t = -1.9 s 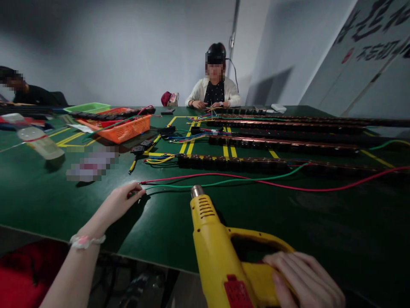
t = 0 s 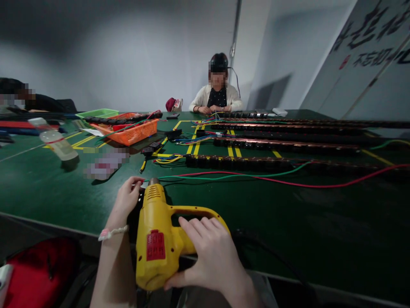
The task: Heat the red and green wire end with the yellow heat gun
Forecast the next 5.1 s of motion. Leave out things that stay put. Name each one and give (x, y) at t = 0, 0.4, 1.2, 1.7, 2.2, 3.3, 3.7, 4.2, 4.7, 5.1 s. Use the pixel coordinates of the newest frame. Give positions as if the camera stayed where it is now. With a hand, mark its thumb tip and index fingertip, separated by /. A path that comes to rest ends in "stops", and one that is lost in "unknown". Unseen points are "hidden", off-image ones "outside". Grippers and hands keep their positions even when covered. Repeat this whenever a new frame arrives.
yellow heat gun: (163, 234) (188, 233) (261, 238) (232, 238) (177, 239) (201, 235) (240, 237) (238, 237) (195, 237) (160, 244)
left hand: (143, 182)/(144, 182) (142, 181)/(144, 182) (143, 185)/(146, 185) (140, 188)/(146, 185) (140, 188)/(147, 185) (139, 189)/(146, 185) (140, 185)/(146, 185) (147, 182)/(146, 191) (147, 182)/(146, 191) (146, 181)/(147, 188)
right hand: (161, 296)/(179, 221) (193, 293)/(205, 220) (292, 249)/(284, 231) (264, 237)/(258, 236) (205, 233)/(207, 238) (230, 226)/(230, 233) (268, 232)/(264, 230) (283, 242)/(273, 232) (227, 250)/(231, 231) (189, 263)/(199, 232)

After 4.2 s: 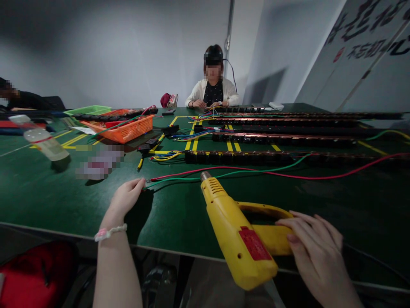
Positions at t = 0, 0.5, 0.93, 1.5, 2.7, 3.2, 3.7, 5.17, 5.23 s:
yellow heat gun: (242, 232) (199, 234) (163, 244) (160, 241) (215, 227) (246, 226) (216, 226) (179, 228) (186, 226)
right hand: (288, 235)/(278, 225) (233, 245)/(236, 226) (194, 261)/(203, 229) (188, 263)/(198, 230) (251, 242)/(252, 219) (278, 230)/(270, 216) (245, 244)/(240, 217) (201, 246)/(206, 219) (207, 244)/(211, 218)

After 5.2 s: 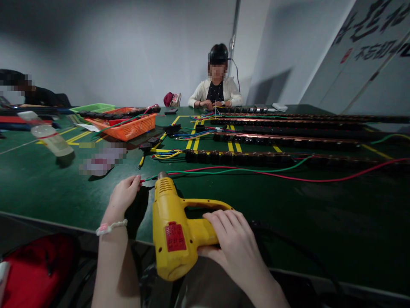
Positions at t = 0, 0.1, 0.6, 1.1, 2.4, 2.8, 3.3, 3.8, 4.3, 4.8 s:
yellow heat gun: (177, 226) (183, 224) (217, 223) (235, 223) (163, 238) (162, 239) (190, 229) (226, 228) (235, 233) (199, 241)
left hand: (141, 176)/(141, 187) (141, 177)/(141, 187) (146, 176)/(142, 189) (150, 182)/(142, 193) (144, 176)/(144, 183) (143, 176)/(143, 183) (147, 178)/(144, 188) (153, 181)/(152, 180) (151, 186)/(153, 185) (151, 176)/(151, 187)
right hand: (198, 244)/(204, 218) (204, 242)/(209, 217) (248, 237)/(243, 218) (262, 239)/(260, 223) (183, 251)/(194, 232) (183, 252)/(193, 230) (215, 242)/(220, 228) (259, 241)/(256, 229) (270, 243)/(263, 231) (227, 247)/(230, 236)

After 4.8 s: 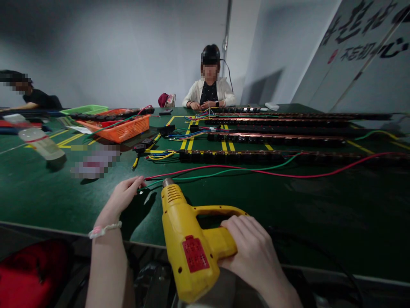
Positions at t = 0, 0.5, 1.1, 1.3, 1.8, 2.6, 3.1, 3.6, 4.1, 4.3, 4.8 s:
yellow heat gun: (192, 239) (162, 246) (155, 251) (154, 250) (189, 232) (217, 229) (177, 238) (152, 250) (149, 249) (158, 246) (198, 235)
left hand: (145, 177)/(146, 187) (140, 172)/(143, 186) (139, 174)/(142, 179) (138, 175)/(141, 181) (138, 174)/(141, 183) (139, 176)/(142, 185) (139, 175)/(141, 186) (136, 171)/(142, 185) (141, 175)/(141, 185) (146, 178)/(143, 185) (138, 177)/(139, 185)
right hand: (220, 243)/(222, 232) (181, 255)/(195, 235) (175, 267)/(190, 238) (175, 266)/(190, 238) (218, 239)/(216, 227) (248, 243)/(244, 228) (201, 248)/(208, 233) (169, 263)/(187, 240) (165, 268)/(183, 233) (176, 263)/(191, 232) (226, 242)/(226, 228)

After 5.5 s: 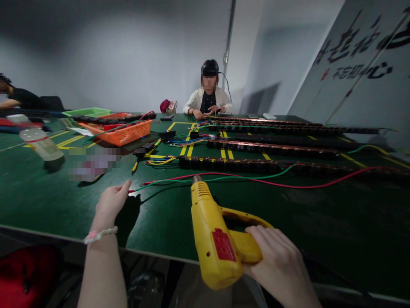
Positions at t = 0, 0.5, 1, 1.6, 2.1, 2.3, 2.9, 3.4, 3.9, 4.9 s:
yellow heat gun: (218, 234) (182, 236) (154, 242) (149, 244) (183, 237) (200, 235) (216, 231) (188, 231) (155, 239) (183, 246)
right hand: (242, 250)/(245, 237) (203, 250)/(211, 239) (168, 262)/(186, 242) (164, 264)/(185, 242) (201, 247)/(213, 238) (221, 243)/(228, 236) (241, 245)/(245, 240) (203, 245)/(216, 233) (164, 258)/(186, 235) (203, 256)/(214, 240)

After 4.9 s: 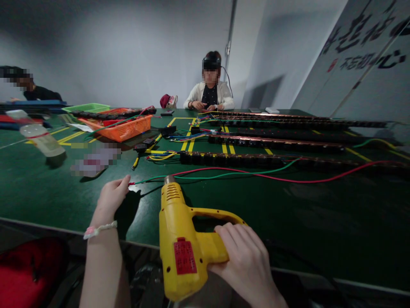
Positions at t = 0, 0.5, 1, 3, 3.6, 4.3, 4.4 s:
yellow heat gun: (184, 239) (217, 229) (206, 229) (159, 232) (203, 226) (219, 227) (212, 226)
right hand: (204, 249)/(215, 233) (242, 241)/(245, 231) (223, 243)/(232, 230) (174, 250)/(190, 228) (230, 241)/(228, 225) (246, 233)/(244, 221) (239, 241)/(240, 220)

